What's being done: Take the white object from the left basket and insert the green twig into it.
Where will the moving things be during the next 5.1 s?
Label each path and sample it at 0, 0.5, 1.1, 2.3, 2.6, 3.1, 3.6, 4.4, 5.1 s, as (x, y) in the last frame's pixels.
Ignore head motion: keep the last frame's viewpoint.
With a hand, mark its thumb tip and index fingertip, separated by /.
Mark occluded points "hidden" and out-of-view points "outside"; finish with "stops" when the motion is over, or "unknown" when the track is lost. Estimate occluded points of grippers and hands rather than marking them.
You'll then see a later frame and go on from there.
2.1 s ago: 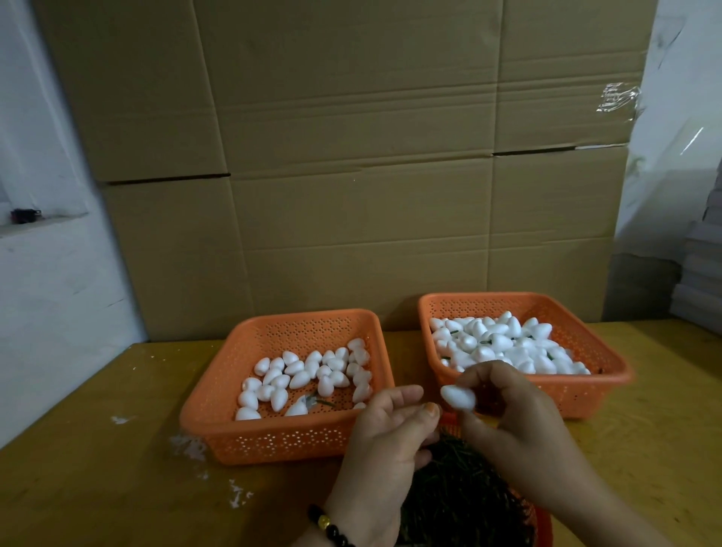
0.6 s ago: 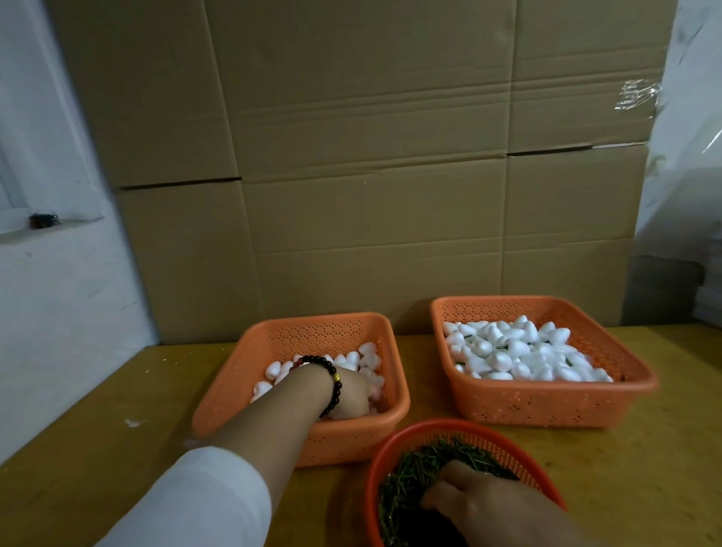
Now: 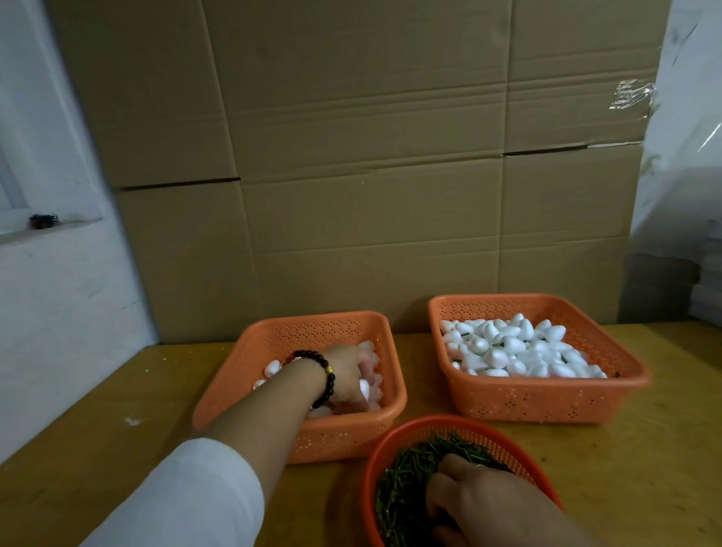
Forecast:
white foam bud: (363, 390) (410, 385) (417, 397) (411, 376) (409, 379) (421, 384) (427, 389) (441, 398) (438, 396)
left hand: (369, 401)/(379, 383) (416, 411)/(407, 373) (431, 407)/(429, 393) (402, 367)/(436, 375) (403, 370)/(431, 379) (415, 379)/(439, 388) (424, 387)/(448, 395) (437, 394)/(448, 391) (435, 393)/(446, 387)
right hand: (422, 514)/(417, 493) (416, 513)/(403, 491) (413, 510)/(408, 489) (415, 508)/(413, 493) (436, 486)/(426, 475) (456, 413)/(463, 409) (466, 416)/(466, 404) (468, 415)/(465, 406) (464, 419)/(461, 401)

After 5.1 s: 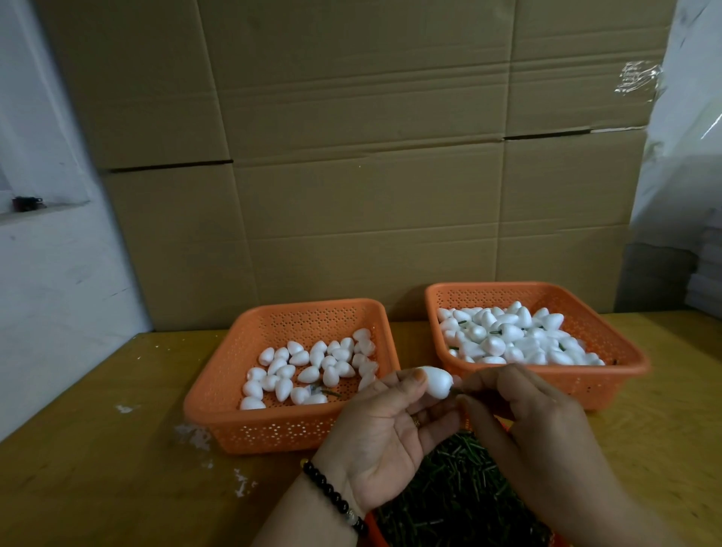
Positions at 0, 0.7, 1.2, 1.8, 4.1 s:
white foam bud: (435, 382) (418, 367) (430, 381) (441, 390) (576, 351)
green twig: (456, 389) (415, 393) (418, 390) (421, 386) hidden
left hand: (433, 379)/(443, 373) (415, 366)/(432, 344) (449, 403)/(435, 372) (469, 407)/(441, 361) (325, 395)/(330, 353)
right hand: (462, 405)/(459, 387) (453, 421)/(461, 388) (448, 427)/(455, 380) (452, 422)/(446, 385) (435, 530)/(428, 487)

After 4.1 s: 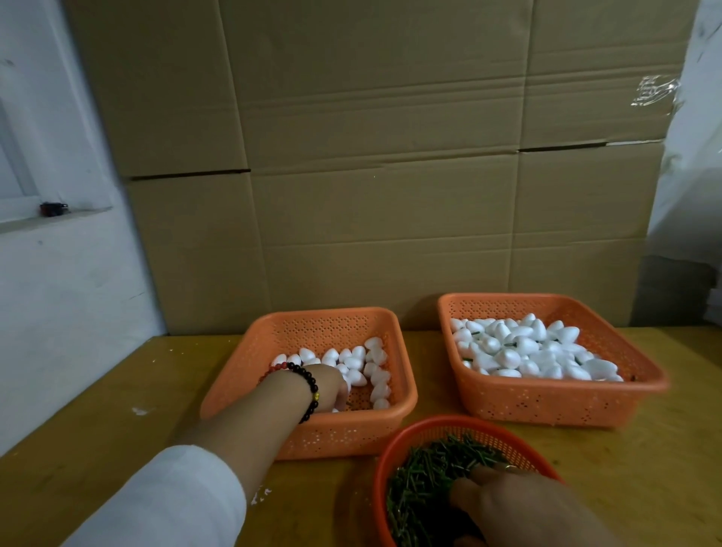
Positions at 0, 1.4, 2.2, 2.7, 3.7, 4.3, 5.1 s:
white foam bud: hidden (405, 364) (426, 372) (430, 377) (427, 373) (445, 386) (443, 384)
left hand: (337, 404)/(343, 361) (419, 385)/(418, 357) (428, 377)/(442, 353) (431, 389)/(449, 357) (421, 362)/(457, 367) (456, 397)/(458, 374) (461, 416)/(456, 374)
right hand: (451, 545)/(442, 501) (437, 496)/(429, 466) (443, 478)/(426, 459) outside/(450, 532) (451, 462)/(441, 451) (497, 410)/(487, 373) (499, 399)/(499, 389)

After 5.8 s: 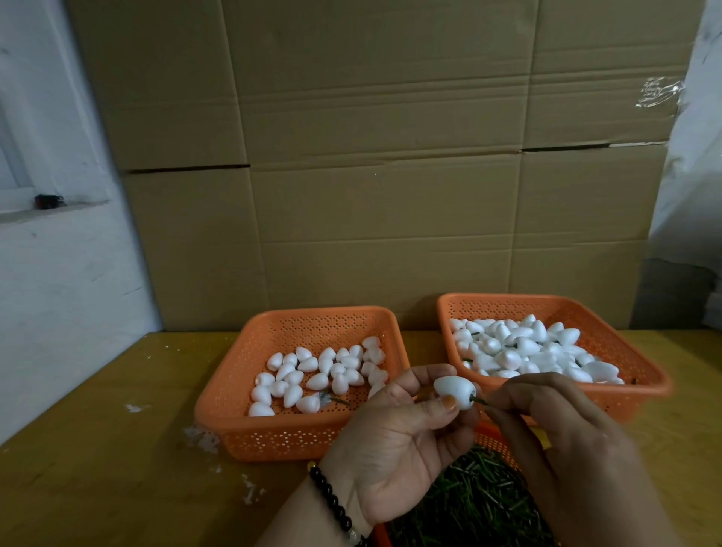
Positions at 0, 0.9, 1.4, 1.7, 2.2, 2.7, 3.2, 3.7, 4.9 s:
white foam bud: (455, 391) (457, 392) (459, 394) (459, 395) (460, 391) (454, 381) (455, 383) (465, 402) (475, 400)
green twig: (479, 400) (480, 400) (480, 401) (479, 402) (477, 400) (469, 404) hidden hidden (444, 397)
left hand: (474, 421)/(470, 380) (471, 414)/(471, 378) (476, 422)/(472, 379) (472, 418)/(471, 378) (467, 407)/(476, 377) (461, 401)/(472, 356) (467, 408)/(469, 353) (491, 423)/(477, 386) (488, 417)/(475, 380)
right hand: (495, 404)/(485, 398) (489, 412)/(489, 405) (492, 407)/(492, 407) (490, 408)/(490, 408) (484, 419)/(481, 397) (480, 422)/(484, 402) (481, 426)/(483, 395) (468, 413)/(473, 372) (477, 430)/(465, 394)

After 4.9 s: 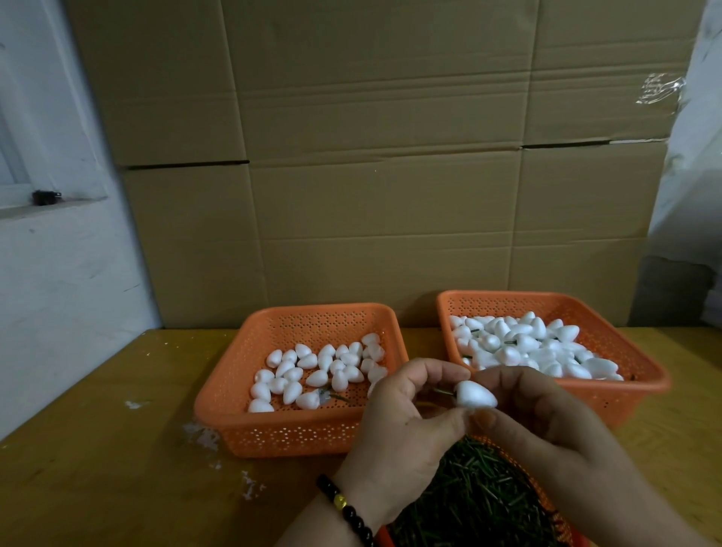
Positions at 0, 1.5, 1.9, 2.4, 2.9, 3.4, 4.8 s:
white foam bud: hidden hidden hidden hidden (395, 339) (439, 387) (435, 349)
left hand: (488, 413)/(475, 376) (359, 359)/(367, 348) (357, 394)/(387, 384) (383, 405)/(384, 388) (380, 365)/(403, 333) (438, 414)/(455, 379) (450, 357)/(442, 346)
right hand: (477, 425)/(465, 389) (485, 449)/(462, 409) (426, 534)/(401, 491) (426, 518)/(411, 494) stops

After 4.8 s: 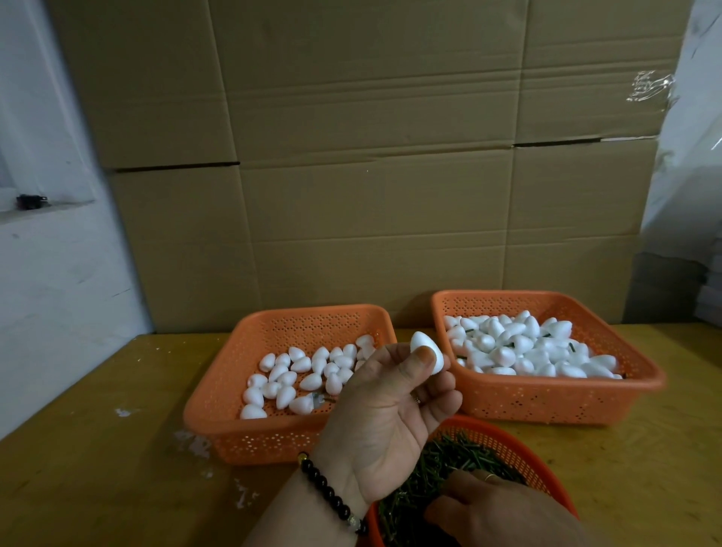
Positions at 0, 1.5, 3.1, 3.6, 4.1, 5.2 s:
white foam bud: (426, 352) (445, 363) (442, 362) (450, 371) (436, 361) (463, 380)
green twig: hidden hidden hidden hidden (486, 421) (491, 388)
left hand: (442, 360)/(434, 348) (462, 386)/(462, 354) (449, 383)/(463, 333) (459, 395)/(477, 347) (439, 376)/(460, 348) (472, 400)/(486, 372)
right hand: (420, 520)/(410, 495) (422, 523)/(415, 498) (450, 546)/(442, 535) unknown

